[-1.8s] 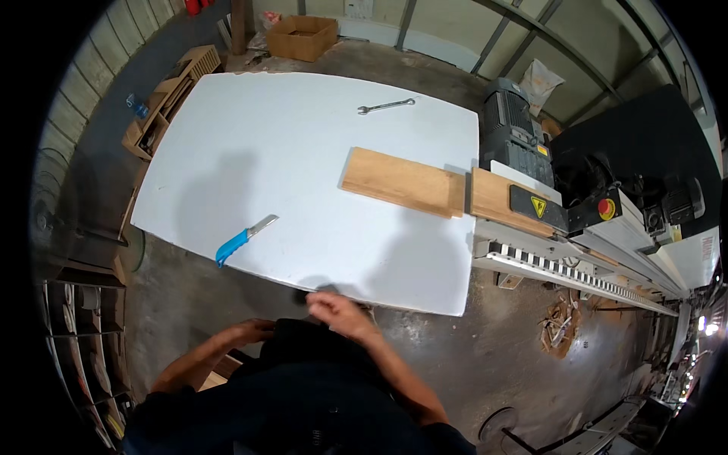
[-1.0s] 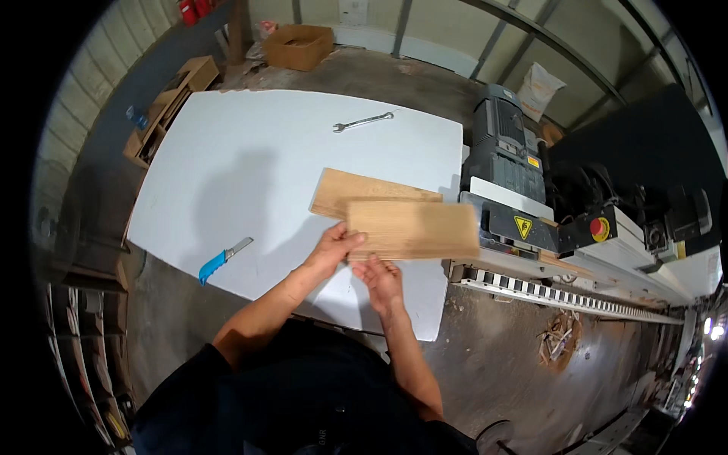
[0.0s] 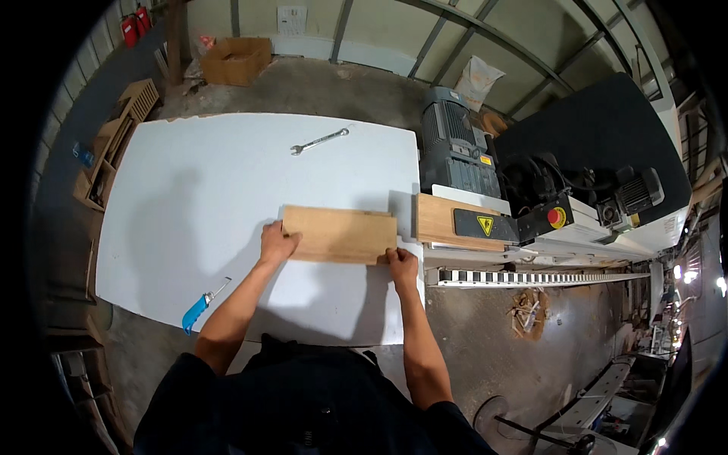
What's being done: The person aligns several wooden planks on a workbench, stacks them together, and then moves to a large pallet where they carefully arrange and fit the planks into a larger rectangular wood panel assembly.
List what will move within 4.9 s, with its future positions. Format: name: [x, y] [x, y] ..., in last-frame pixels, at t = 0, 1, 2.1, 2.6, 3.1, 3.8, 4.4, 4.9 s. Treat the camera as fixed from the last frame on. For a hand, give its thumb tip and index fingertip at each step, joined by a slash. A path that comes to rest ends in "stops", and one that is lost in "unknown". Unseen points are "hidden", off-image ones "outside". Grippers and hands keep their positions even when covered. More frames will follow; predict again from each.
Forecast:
wooden plank: [453, 223] [349, 238] [340, 236] [340, 232] [343, 238] stops
wooden plank: hidden hidden hidden hidden [456, 236] [456, 236] [456, 236] [379, 252]
left hand: [297, 234]/[287, 224] [299, 247]/[303, 232] [300, 248]/[292, 238] [297, 267]/[286, 229] [317, 264]/[304, 235] [309, 275]/[297, 247] [335, 274]/[330, 251] [333, 258]/[328, 236]
right hand: [391, 249]/[393, 253] [407, 256]/[398, 261] [388, 253]/[389, 246] [386, 261]/[401, 238] outside/[445, 451] outside [438, 232]/[415, 236] [369, 263]/[363, 262]

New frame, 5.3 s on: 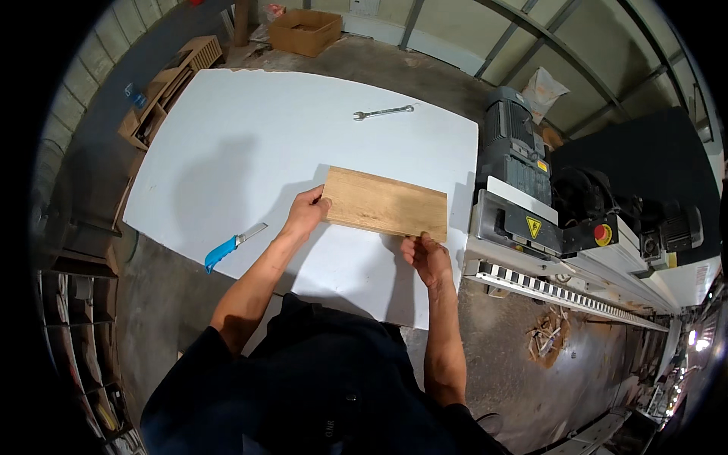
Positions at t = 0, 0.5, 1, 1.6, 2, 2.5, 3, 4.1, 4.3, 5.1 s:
wooden plank: [386, 204] [381, 202] [373, 203] [384, 207] [340, 211] [349, 216] [359, 223] [343, 245] [341, 263] outside
left hand: [331, 201]/[335, 186] [339, 199]/[335, 197] [342, 200]/[339, 199] [367, 198]/[356, 193] [357, 204]/[344, 199] [362, 195]/[354, 184] [342, 238]/[332, 224] [319, 256]/[294, 233] [326, 270]/[303, 241] [233, 433]/[237, 426]
right hand: [424, 232]/[414, 237] [437, 217]/[435, 220] [431, 213]/[429, 220] [446, 210]/[444, 212] [382, 207]/[386, 208] [386, 203]/[391, 203] [438, 222]/[438, 213] [425, 230]/[426, 226] [431, 225]/[440, 219] [185, 376]/[186, 369]

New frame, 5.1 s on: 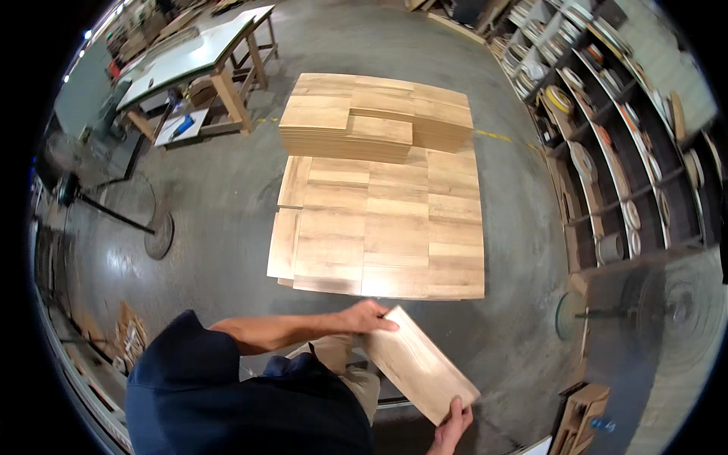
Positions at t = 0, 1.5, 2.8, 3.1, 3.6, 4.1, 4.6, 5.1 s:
wooden plank: [422, 364] [413, 199] [385, 127] [382, 126] [379, 125] [383, 125] [442, 150] [434, 164]
left hand: [395, 329]/[392, 321] [394, 203]/[389, 208] [369, 130]/[364, 135] [368, 129]/[360, 137] [369, 125]/[351, 144] [378, 127]/[355, 138] [440, 159]/[439, 163] [427, 170]/[428, 171]
right hand: [458, 400]/[460, 391] [455, 201]/[454, 200] [416, 122]/[408, 128] [413, 120]/[406, 127] [410, 120]/[402, 126] [417, 125]/[413, 124] [475, 158]/[469, 156] [465, 169]/[462, 169]

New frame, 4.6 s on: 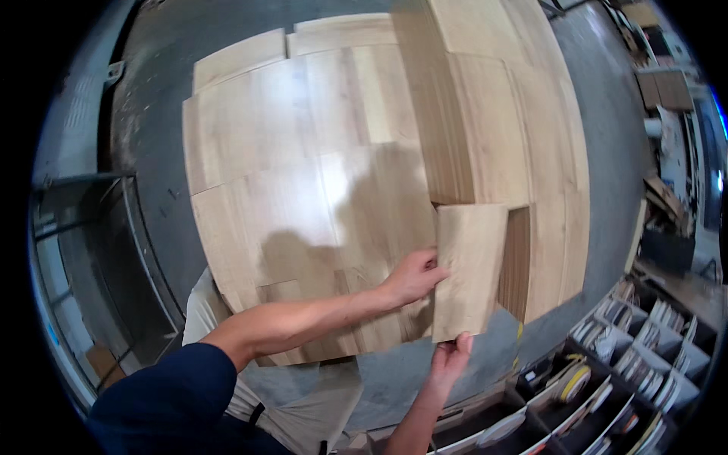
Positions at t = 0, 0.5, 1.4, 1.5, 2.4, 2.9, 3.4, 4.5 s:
wooden plank: [469, 271] [448, 251] stops
left hand: [448, 272]/[442, 271] [437, 242]/[436, 245] [430, 233]/[419, 238] [428, 233]/[418, 238] [471, 157]/[482, 125] [470, 156]/[481, 125] [470, 158]/[480, 125] [445, 34]/[445, 48]
right hand: [468, 332]/[473, 317] [457, 301]/[458, 296] [431, 299]/[454, 297] [432, 299]/[455, 295] [462, 214]/[503, 203] [497, 207]/[491, 210] [505, 208]/[488, 204] [505, 195]/[487, 188]

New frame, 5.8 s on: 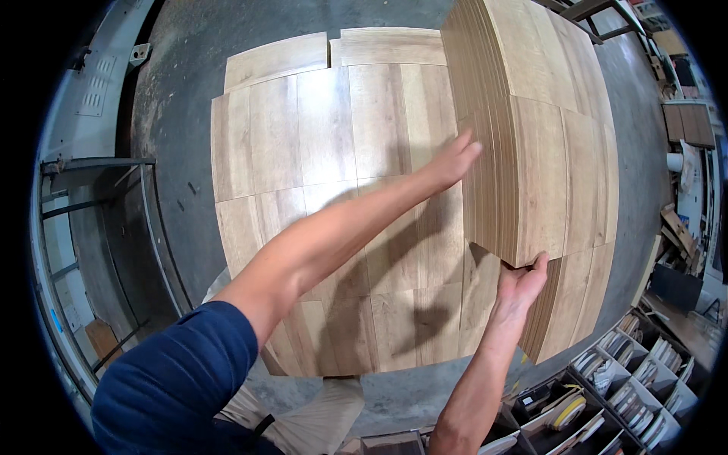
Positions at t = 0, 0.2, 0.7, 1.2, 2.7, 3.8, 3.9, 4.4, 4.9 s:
left hand: [476, 145]/[464, 130] [458, 159]/[452, 141] [487, 146]/[488, 125] [484, 150]/[487, 124] [185, 233]/[191, 237] [139, 100]/[141, 105] [139, 84]/[140, 89] [196, 11]/[196, 20] outside

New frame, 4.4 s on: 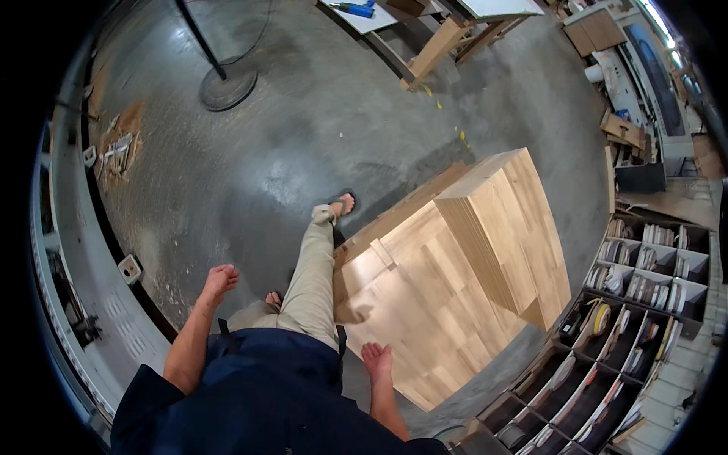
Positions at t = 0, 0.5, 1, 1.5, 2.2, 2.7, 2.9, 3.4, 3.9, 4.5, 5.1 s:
left hand: [231, 266]/[234, 270] [359, 155]/[353, 161] [523, 142]/[512, 139] [539, 184]/[527, 180] [524, 189]/[514, 179] [526, 185]/[512, 179] [526, 186]/[512, 179] [530, 189]/[525, 182] [541, 223]/[535, 220] [538, 223]/[535, 213] [493, 199]/[509, 196]
right hand: [391, 344]/[373, 342] [458, 255]/[433, 241] [466, 248]/[456, 233] [472, 243]/[454, 239] [469, 241]/[451, 236] [474, 239]/[457, 233] [471, 239]/[454, 230] [471, 260]/[460, 252] [493, 297]/[479, 295] [487, 296]/[483, 292] [435, 290]/[426, 284]

